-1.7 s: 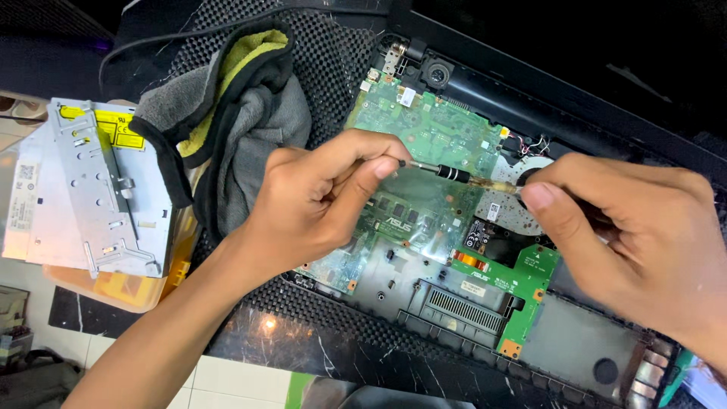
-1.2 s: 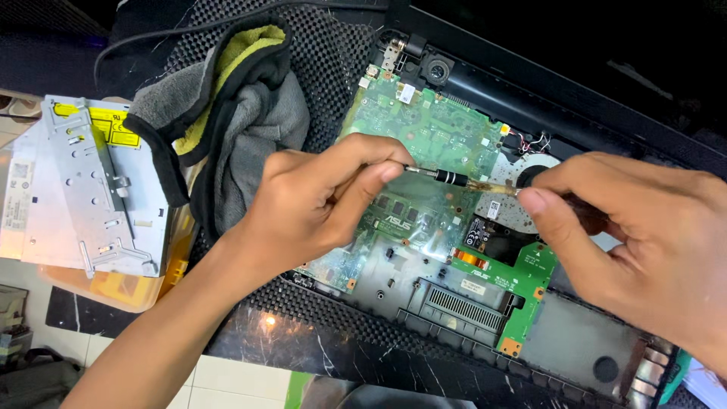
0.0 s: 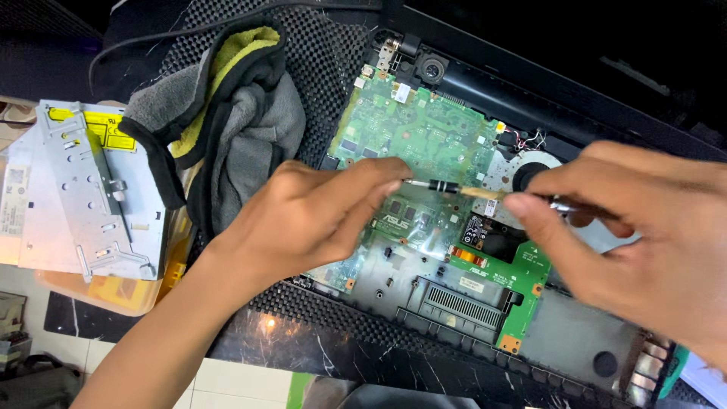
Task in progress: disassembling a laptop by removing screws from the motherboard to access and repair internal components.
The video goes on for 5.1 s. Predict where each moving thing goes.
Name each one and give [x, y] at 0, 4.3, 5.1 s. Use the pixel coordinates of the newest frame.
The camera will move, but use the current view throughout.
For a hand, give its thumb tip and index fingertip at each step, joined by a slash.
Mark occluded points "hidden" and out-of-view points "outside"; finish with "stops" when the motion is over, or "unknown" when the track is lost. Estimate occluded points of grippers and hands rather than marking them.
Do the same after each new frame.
precision screwdriver with silver handle: [500, 195] [356, 142] [342, 138]
left hand: [383, 190]/[403, 174] [246, 40]/[318, 88] [246, 49]/[317, 94]
right hand: [511, 192]/[526, 203] [555, 81]/[581, 122] [417, 104]/[454, 156]

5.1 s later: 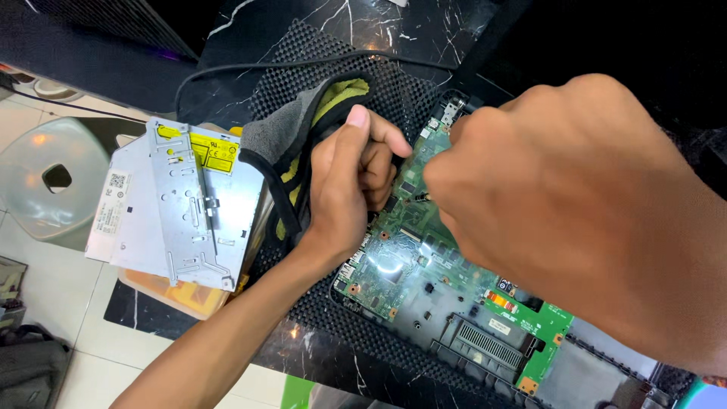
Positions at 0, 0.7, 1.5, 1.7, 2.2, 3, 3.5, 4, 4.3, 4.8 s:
precision screwdriver with silver handle: [425, 198] [427, 198] [419, 201] [422, 201] [413, 202] [541, 175] [549, 180] [564, 184] stops
left hand: [357, 113]/[403, 153] [355, 113]/[403, 155] [357, 114]/[406, 155] [359, 115]/[405, 158] [359, 116]/[403, 158] [455, 202]/[458, 170] [457, 190]/[456, 180] [456, 194]/[458, 169] stops
right hand: [495, 180]/[529, 235] [476, 181]/[526, 230] [498, 180]/[518, 233] [464, 176]/[517, 223] [467, 177]/[499, 220] [544, 171]/[601, 191] [558, 177]/[607, 198] [574, 178]/[627, 204] [580, 179]/[631, 204] [581, 174]/[629, 210]

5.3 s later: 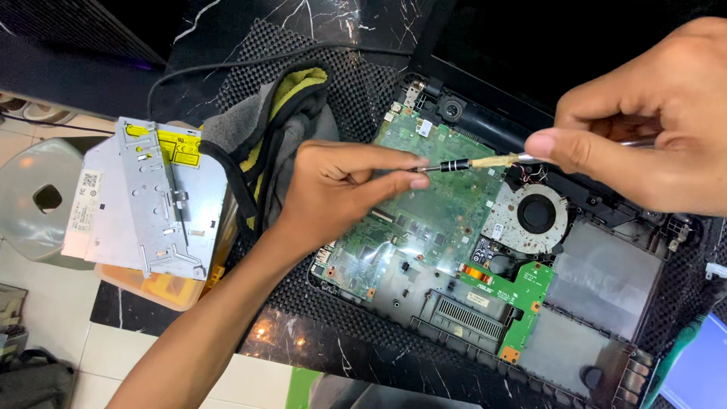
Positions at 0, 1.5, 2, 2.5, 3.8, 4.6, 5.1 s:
precision screwdriver with silver handle: [513, 159] [401, 176] [397, 176] [393, 176] [486, 153] [515, 169] [488, 171]
left hand: [422, 183]/[421, 154] [299, 102]/[344, 129] [301, 102]/[345, 129] [304, 103]/[344, 131] [384, 171]/[403, 140] [415, 184]/[420, 168] [370, 131]/[397, 119]
right hand: [521, 141]/[592, 175] [423, 167]/[484, 151] [419, 167]/[474, 152] [453, 158]/[471, 163] [495, 160]/[534, 166] [533, 175]/[545, 192] [510, 185]/[507, 205]

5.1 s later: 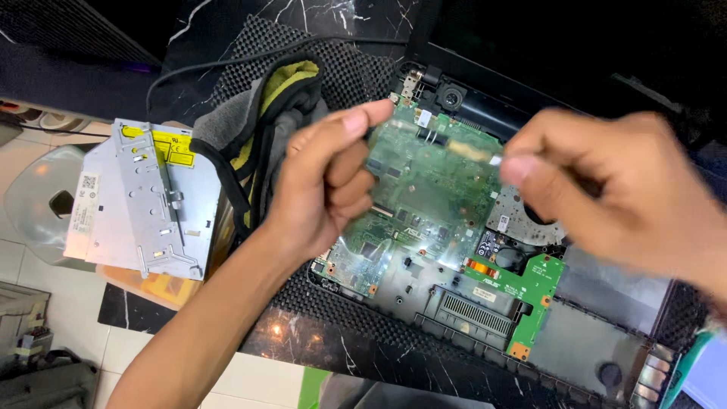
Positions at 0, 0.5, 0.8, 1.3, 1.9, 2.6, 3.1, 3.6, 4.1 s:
precision screwdriver with silver handle: [486, 157] [460, 179] [457, 178] [447, 191] [471, 196] [464, 205] [464, 212] [488, 195] [459, 148]
left hand: [361, 121]/[389, 107] [361, 122]/[402, 108] [370, 124]/[407, 106] [374, 132]/[399, 107] [387, 142]/[391, 131] [377, 145]/[393, 138] [378, 147]/[391, 142] [337, 111]/[375, 95] [285, 77]/[331, 102]
right hand: [509, 170]/[507, 192] [484, 189]/[472, 205] [481, 187]/[474, 209] [468, 191]/[449, 226] [494, 205]/[471, 232] [489, 216]/[475, 237] [486, 210]/[463, 251] [517, 196]/[498, 233] [475, 140]/[532, 153]

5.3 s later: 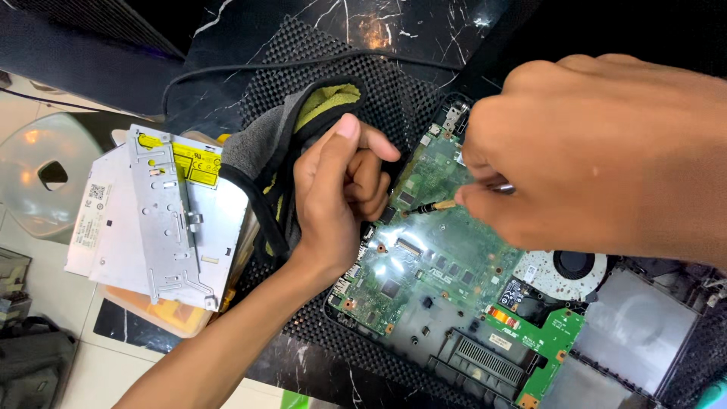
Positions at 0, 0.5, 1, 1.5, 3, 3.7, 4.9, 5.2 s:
precision screwdriver with silver handle: [449, 203] [447, 206] [454, 208] hidden [561, 197] [562, 211] [562, 220] [554, 215]
left hand: [346, 122]/[388, 160] [348, 122]/[390, 162] [349, 123]/[390, 163] [350, 123]/[385, 170] [457, 215]/[462, 199] [464, 231]/[466, 212] [460, 230]/[462, 215] [456, 233]/[459, 202]
right hand: [474, 189]/[567, 182] [476, 196]/[557, 187] [495, 201]/[556, 198] [504, 203]/[498, 216] [577, 211]/[595, 218] [577, 216]/[605, 235] [578, 221]/[645, 264] [573, 220]/[646, 257]

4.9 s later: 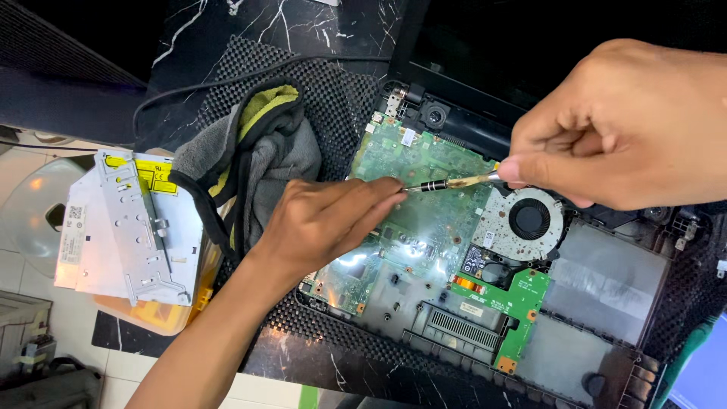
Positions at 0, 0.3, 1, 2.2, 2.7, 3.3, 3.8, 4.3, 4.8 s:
precision screwdriver with silver handle: [491, 177] [485, 175] [377, 185] [360, 185] [358, 183] [353, 183] hidden hidden hidden
left hand: [397, 200]/[392, 184] [397, 204]/[389, 173] [231, 118]/[288, 130] [244, 120]/[295, 137] stops
right hand: [505, 175]/[569, 206] [502, 176]/[568, 198] [411, 178]/[455, 162] [403, 152]/[431, 170] [407, 151]/[425, 169] [414, 148]/[421, 172] [408, 183]/[404, 173] [397, 153]/[392, 157] [418, 146]/[427, 144]

